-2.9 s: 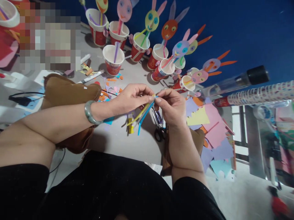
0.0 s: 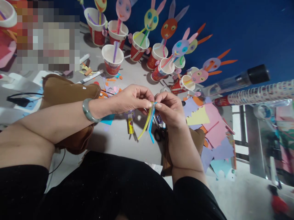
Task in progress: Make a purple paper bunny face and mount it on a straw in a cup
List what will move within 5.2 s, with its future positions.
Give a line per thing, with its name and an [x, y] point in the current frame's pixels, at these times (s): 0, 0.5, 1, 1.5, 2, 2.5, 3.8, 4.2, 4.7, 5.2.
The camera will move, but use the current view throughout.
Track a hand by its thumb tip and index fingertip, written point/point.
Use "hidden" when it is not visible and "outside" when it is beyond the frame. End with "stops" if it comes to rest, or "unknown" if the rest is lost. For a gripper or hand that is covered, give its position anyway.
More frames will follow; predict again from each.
yellow and blue straw bundle: [149, 121] [148, 121] [148, 122] [145, 116] [142, 113] [137, 111] [148, 104] [155, 115] [144, 123] [145, 125]
left hand: [154, 107]/[152, 103] [153, 105]/[151, 103] [153, 108]/[152, 105] [150, 102]/[150, 100] [153, 100]/[150, 100] [149, 100]/[147, 100] [155, 111]/[150, 112] [157, 128]/[142, 130] [157, 111]/[145, 117] [151, 94]/[148, 104]
right hand: [155, 104]/[156, 103] [155, 104]/[155, 104] [154, 107]/[156, 106] [152, 102]/[157, 103] [154, 97]/[156, 98] [148, 96]/[155, 99] [160, 91]/[163, 95] [158, 94]/[162, 96] [143, 105]/[148, 106] [142, 110]/[146, 111]

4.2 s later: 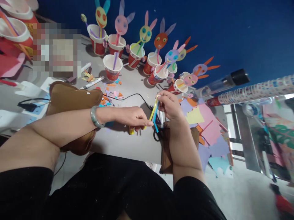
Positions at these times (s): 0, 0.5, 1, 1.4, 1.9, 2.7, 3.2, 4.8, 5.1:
yellow and blue straw bundle: [153, 115] [144, 123] [145, 125] [145, 127] [146, 129] stops
red paper cup with purple straw: [113, 68] [113, 68] [113, 68] [113, 68] [113, 68] [132, 77] [142, 98] [149, 100] [149, 107]
left hand: [156, 127]/[142, 129] [155, 111]/[145, 117] [149, 96]/[147, 105] [149, 95]/[146, 104] [150, 82]/[145, 97] [153, 107]/[151, 106] [152, 91]/[150, 85] [154, 104]/[152, 87] [153, 114]/[155, 96]
right hand: [155, 96]/[159, 98] [142, 107]/[146, 108] [141, 111]/[145, 113] [143, 114]/[142, 112] [141, 106]/[139, 104] [138, 83]/[137, 83] [152, 102]/[150, 104] [165, 96]/[165, 91] [163, 93]/[162, 93]

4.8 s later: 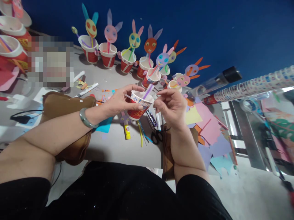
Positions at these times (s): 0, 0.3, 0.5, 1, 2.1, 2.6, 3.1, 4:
red paper cup with purple straw: [140, 105] [140, 111] [140, 113] [138, 118] [136, 114] [135, 116] stops
black hot glue gun: hidden hidden hidden hidden [170, 109] [176, 109] [198, 103] [196, 110]
left hand: [145, 108]/[144, 91] [146, 118]/[147, 100] [146, 119]/[147, 103] [138, 113]/[142, 112] [140, 105]/[138, 104] [142, 106]/[138, 105] [143, 107]/[138, 106] [144, 109]/[140, 108]
right hand: [155, 100]/[156, 95] [152, 97]/[154, 96] [150, 98]/[153, 101] [141, 105]/[146, 105] [168, 114]/[174, 113] [174, 114]/[180, 111] [193, 110]/[200, 109] [191, 118]/[196, 115]

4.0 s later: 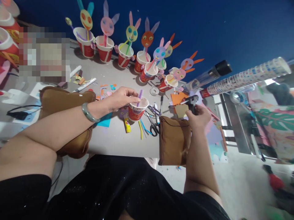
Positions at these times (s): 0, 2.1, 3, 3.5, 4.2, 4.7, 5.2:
red paper cup with purple straw: [137, 109] [137, 102] [136, 103] [136, 103] [137, 103] [137, 103] [134, 91]
black hot glue gun: [192, 103] hidden [151, 96] [151, 97] [150, 98] [150, 97] [161, 94]
left hand: [143, 102]/[139, 101] [139, 94]/[136, 96] [138, 94]/[137, 96] [138, 95]/[137, 97] [139, 95]/[137, 97] [139, 95]/[137, 97] [138, 82]/[133, 85]

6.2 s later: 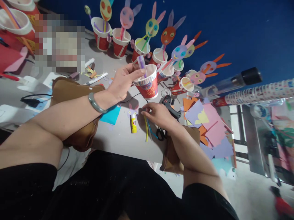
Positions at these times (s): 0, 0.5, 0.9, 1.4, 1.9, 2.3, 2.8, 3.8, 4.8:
red paper cup with purple straw: [147, 82] [148, 81] [146, 91] [146, 112] [145, 113] [145, 114] [147, 112] [148, 110] [148, 109]
purple paper bunny face: [134, 115] [133, 115] [162, 95] [161, 86] [160, 91] [159, 92] [159, 91] [157, 86] [157, 85]
left hand: [152, 68]/[145, 72] [149, 69]/[146, 67] [149, 79]/[144, 81] [154, 103]/[152, 101] [153, 107]/[152, 105] [154, 108]/[151, 106] [156, 106]/[152, 104] [161, 96]/[151, 100] [161, 94]/[145, 100]
right hand: [143, 112]/[143, 110] [139, 110]/[139, 110] [172, 95]/[177, 96] [164, 83]/[174, 81] [161, 89]/[169, 83] [158, 91]/[167, 83] [159, 89]/[166, 84] [152, 93]/[163, 97] [152, 93]/[162, 96]

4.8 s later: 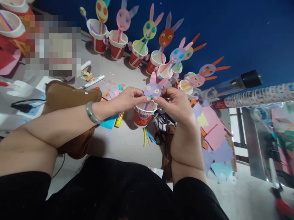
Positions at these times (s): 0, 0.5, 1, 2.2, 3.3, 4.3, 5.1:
red paper cup with purple straw: [145, 114] [145, 113] [145, 115] [144, 115] [144, 114] [145, 108] [142, 106]
purple paper bunny face: [153, 91] [152, 90] [151, 92] [150, 93] [150, 93] [147, 82] [149, 85]
left hand: [158, 99]/[142, 104] [154, 99]/[145, 103] [148, 104]/[147, 104] [148, 105]/[146, 106] [147, 104]/[147, 104] [149, 96]/[146, 96] [158, 95]/[149, 94]
right hand: [149, 97]/[160, 100] [148, 96]/[155, 96] [147, 97]/[153, 98] [148, 98]/[151, 98] [145, 97]/[150, 98] [148, 110]/[150, 101] [144, 109]/[149, 110]

